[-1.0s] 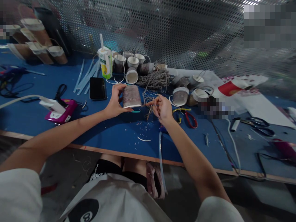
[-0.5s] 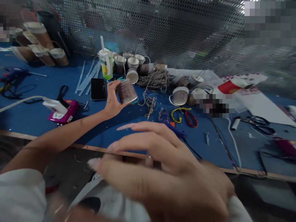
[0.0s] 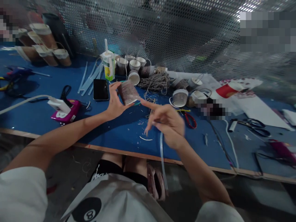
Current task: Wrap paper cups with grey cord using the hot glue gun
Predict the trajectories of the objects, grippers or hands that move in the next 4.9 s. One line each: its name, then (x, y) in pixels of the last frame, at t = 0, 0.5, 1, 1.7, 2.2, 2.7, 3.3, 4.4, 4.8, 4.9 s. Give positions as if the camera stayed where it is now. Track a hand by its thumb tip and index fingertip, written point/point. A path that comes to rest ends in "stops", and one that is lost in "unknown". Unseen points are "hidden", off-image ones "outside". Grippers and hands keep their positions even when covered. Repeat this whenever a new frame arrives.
cord-wrapped paper cup: (129, 93) (129, 92) (129, 92) (137, 97) (134, 94) (126, 86) (129, 90) (132, 93) stops
blue hot glue gun: (168, 128) (168, 128) (168, 128) (168, 128) (168, 128) (168, 128) (168, 122) (164, 108) stops
left hand: (141, 109)/(126, 86) (141, 109)/(125, 87) (140, 110)/(125, 87) (140, 118)/(134, 88) (140, 108)/(133, 86) (135, 102)/(119, 84) (138, 105)/(124, 86) (140, 107)/(128, 88) stops
right hand: (160, 130)/(160, 128) (151, 125)/(150, 122) (162, 113)/(163, 110) (142, 111)/(143, 88) (145, 111)/(151, 86) (166, 108)/(169, 98) (180, 130)/(179, 125) (155, 114)/(159, 117) stops

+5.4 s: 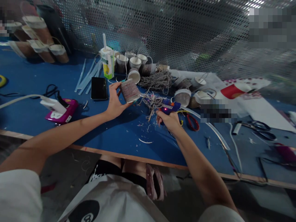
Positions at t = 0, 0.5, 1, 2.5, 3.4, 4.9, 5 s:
left hand: (139, 107)/(126, 86) (139, 108)/(126, 86) (138, 108)/(125, 85) (139, 111)/(132, 89) (138, 109)/(131, 90) (138, 113)/(129, 90) (137, 114)/(130, 90)
right hand: (159, 114)/(164, 119) (161, 114)/(165, 118) (167, 112)/(171, 115) (155, 100)/(157, 108) (172, 90)/(164, 103) (167, 94)/(161, 104) (168, 94)/(162, 104)

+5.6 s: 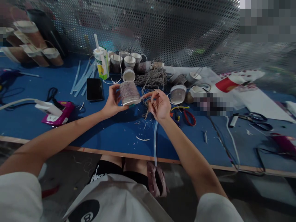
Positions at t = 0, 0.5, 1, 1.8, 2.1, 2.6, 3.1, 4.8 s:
cord-wrapped paper cup: (129, 94) (132, 95) (134, 99) (128, 93) (123, 88) (121, 86) (123, 89) (127, 92)
bundle of grey cord: (153, 79) (153, 78) (153, 78) (152, 79) (153, 80) (159, 87) stops
left hand: (133, 112)/(125, 90) (134, 116)/(128, 90) (136, 117)/(130, 88) (134, 107)/(127, 85) (132, 103)/(120, 81) (131, 101)/(116, 79) (133, 103)/(119, 84) (134, 107)/(123, 85)
right hand: (168, 87)/(159, 102) (144, 114)/(150, 87) (138, 115)/(140, 90) (147, 109)/(146, 102) (154, 98)/(151, 102) (147, 105)/(147, 102) (171, 119)/(177, 112) unknown

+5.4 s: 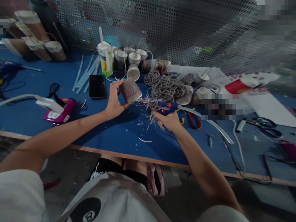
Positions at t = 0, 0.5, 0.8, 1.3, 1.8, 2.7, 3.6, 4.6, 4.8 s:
cord-wrapped paper cup: (131, 91) (130, 90) (130, 91) (132, 91) (132, 90) (133, 93) (135, 96) stops
blue hot glue gun: (166, 108) (170, 107) (171, 105) (171, 104) (175, 122) hidden hidden hidden hidden
left hand: (138, 107)/(128, 84) (138, 106)/(127, 84) (137, 106)/(127, 84) (138, 108)/(127, 85) (139, 107)/(129, 83) (139, 109)/(132, 85) (139, 112)/(135, 88) stops
right hand: (155, 114)/(162, 121) (160, 112)/(165, 119) (162, 111)/(169, 120) (163, 109)/(170, 114) (178, 132)/(183, 129) (148, 103)/(153, 105) (155, 102)/(158, 110) (157, 99)/(161, 109) (155, 100)/(159, 109)

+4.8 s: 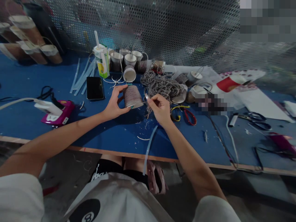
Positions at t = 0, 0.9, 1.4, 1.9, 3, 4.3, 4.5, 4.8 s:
cord-wrapped paper cup: (133, 97) (128, 91) (127, 89) (129, 86) (136, 95) (132, 95) stops
left hand: (137, 112)/(133, 89) (135, 106)/(126, 85) (134, 105)/(123, 82) (135, 108)/(123, 82) (137, 115)/(133, 86) (136, 114)/(130, 88) (138, 113)/(129, 88) (138, 111)/(129, 87)
right hand: (151, 99)/(156, 108) (163, 104)/(164, 96) unknown

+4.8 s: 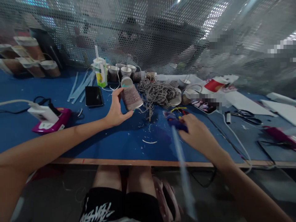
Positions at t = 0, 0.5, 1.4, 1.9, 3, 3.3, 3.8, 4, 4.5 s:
blue hot glue gun: (176, 123) (179, 106) (171, 113) (172, 113) (173, 110) (173, 110) (175, 108) (170, 122) (169, 125)
left hand: (139, 115)/(128, 91) (136, 114)/(126, 90) (137, 116)/(128, 91) (137, 116)/(128, 91) (135, 116)/(124, 90) stops
right hand: (186, 132)/(184, 129) (172, 106)/(168, 116) (157, 117)/(165, 127) (155, 121)/(165, 127) (158, 119)/(169, 124) (159, 119)/(169, 122) (165, 113)/(174, 119) (167, 133)/(178, 127) (155, 118)/(159, 110)

